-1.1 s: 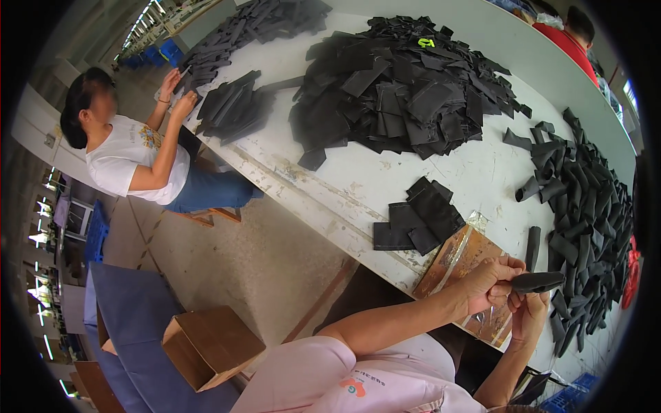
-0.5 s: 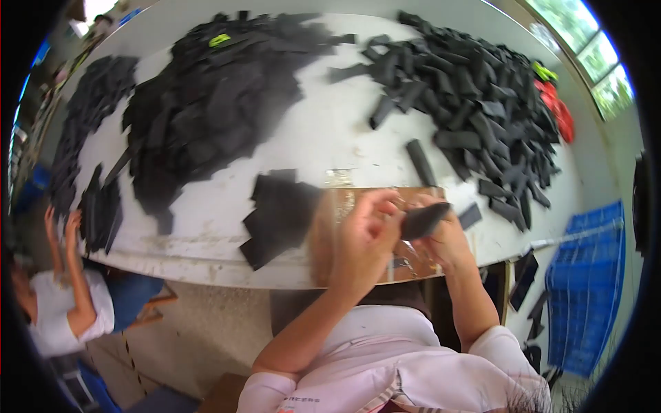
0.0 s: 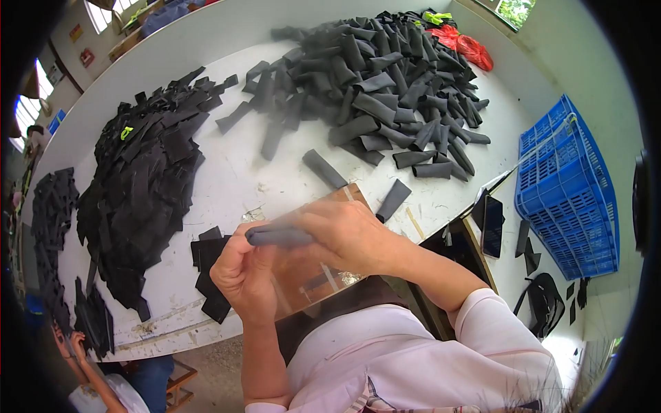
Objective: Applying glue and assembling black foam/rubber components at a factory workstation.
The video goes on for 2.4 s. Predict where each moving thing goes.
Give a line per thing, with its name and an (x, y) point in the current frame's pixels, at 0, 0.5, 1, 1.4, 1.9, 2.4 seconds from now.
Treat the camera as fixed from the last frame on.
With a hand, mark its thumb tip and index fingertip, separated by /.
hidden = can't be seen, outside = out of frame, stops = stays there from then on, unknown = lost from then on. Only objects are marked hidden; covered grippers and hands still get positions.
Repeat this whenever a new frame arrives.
black fabric sleeve: (280, 236) (289, 232) (310, 227) (311, 228) (279, 233) (300, 224)
left hand: (274, 240)/(275, 238) (300, 232)/(297, 217) (319, 226)/(314, 221) (321, 228)/(312, 229) (243, 241)/(252, 229) (282, 252)/(271, 239)
right hand: (305, 257)/(300, 219) (305, 248)/(312, 232) (313, 246)/(321, 240) (306, 252)/(312, 244) (306, 246)/(316, 236) (310, 242)/(330, 231)

